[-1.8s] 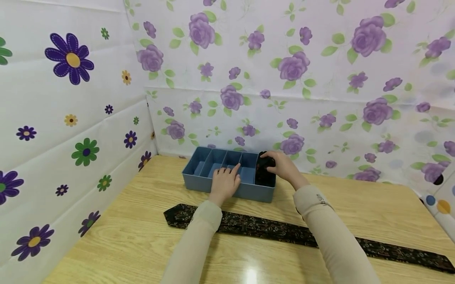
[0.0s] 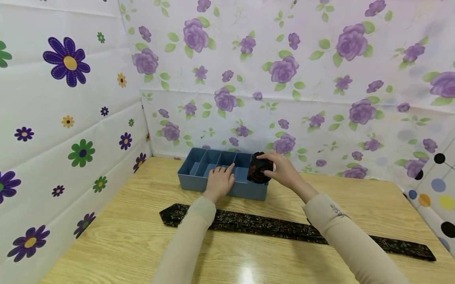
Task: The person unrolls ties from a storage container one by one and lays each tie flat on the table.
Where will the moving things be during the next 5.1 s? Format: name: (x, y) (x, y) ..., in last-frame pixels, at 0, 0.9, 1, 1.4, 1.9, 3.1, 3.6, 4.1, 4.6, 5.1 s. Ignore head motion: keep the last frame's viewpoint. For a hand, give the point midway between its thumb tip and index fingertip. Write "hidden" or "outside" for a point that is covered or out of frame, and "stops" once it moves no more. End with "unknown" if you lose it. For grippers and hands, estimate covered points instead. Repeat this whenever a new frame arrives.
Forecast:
dark tie with red flowers: (259, 170) (264, 189) (265, 193) (264, 205) (266, 223) (266, 248) (266, 249) (263, 249) stops
left hand: (232, 169) (234, 174) (235, 176) (240, 185) (250, 205) (263, 242) (260, 241) (252, 242) (246, 245) (243, 249)
right hand: (256, 164) (261, 184) (261, 187) (262, 200) (263, 217) (264, 238) stops

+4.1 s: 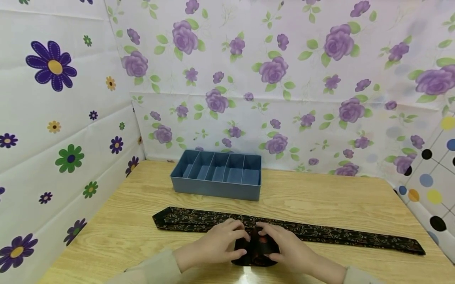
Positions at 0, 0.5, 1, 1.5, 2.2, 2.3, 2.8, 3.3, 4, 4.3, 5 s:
dark tie with red flowers: (256, 249) (256, 250) (255, 250) (255, 250) (259, 251) (260, 251) (263, 253) (264, 253) (266, 253) (264, 253) (258, 253)
left hand: (245, 243) (239, 246) (236, 250) (240, 253) (249, 252) (249, 252) (249, 254) (252, 254) (252, 254) (247, 254) (238, 255)
right hand: (257, 237) (257, 242) (258, 241) (260, 244) (264, 245) (265, 245) (266, 247) (269, 247) (275, 247) (277, 248) (275, 251)

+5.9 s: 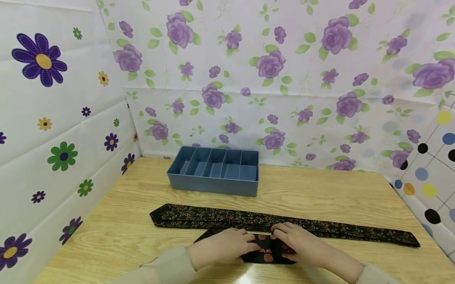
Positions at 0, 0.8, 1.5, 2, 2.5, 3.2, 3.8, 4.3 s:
dark tie with red flowers: (260, 248) (268, 249) (273, 249) stops
left hand: (249, 255) (262, 256) stops
right hand: (272, 246) (274, 246) (281, 245) (282, 245) (288, 246) (291, 247) (297, 246) (302, 246)

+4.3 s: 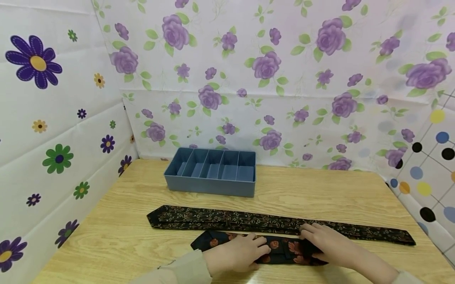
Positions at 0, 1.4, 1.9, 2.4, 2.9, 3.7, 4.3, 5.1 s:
dark tie with red flowers: (274, 250) (256, 248) (262, 249) (269, 250) (239, 238) (240, 237) (240, 236) (268, 249)
left hand: (261, 259) (245, 255) (255, 248) (263, 248) (274, 259) (271, 261) (266, 259) (258, 259)

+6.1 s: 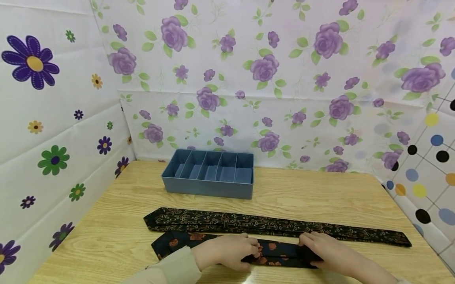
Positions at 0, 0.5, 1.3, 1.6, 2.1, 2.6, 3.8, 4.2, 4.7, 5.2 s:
dark tie with red flowers: (262, 251) (265, 252) (271, 253) (229, 240) (230, 241) (232, 242) (245, 243) stops
left hand: (252, 261) (255, 260) (264, 261) (270, 263) (284, 261) (288, 264) (295, 263) stops
right hand: (298, 254) (302, 255) (308, 255) (307, 254) (311, 255) (313, 253) (318, 253) (321, 256) (324, 256) (328, 257)

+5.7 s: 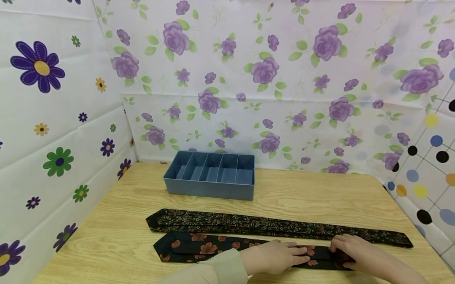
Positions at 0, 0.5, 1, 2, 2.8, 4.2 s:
right hand: (331, 258) (332, 256) (337, 257) (345, 259) stops

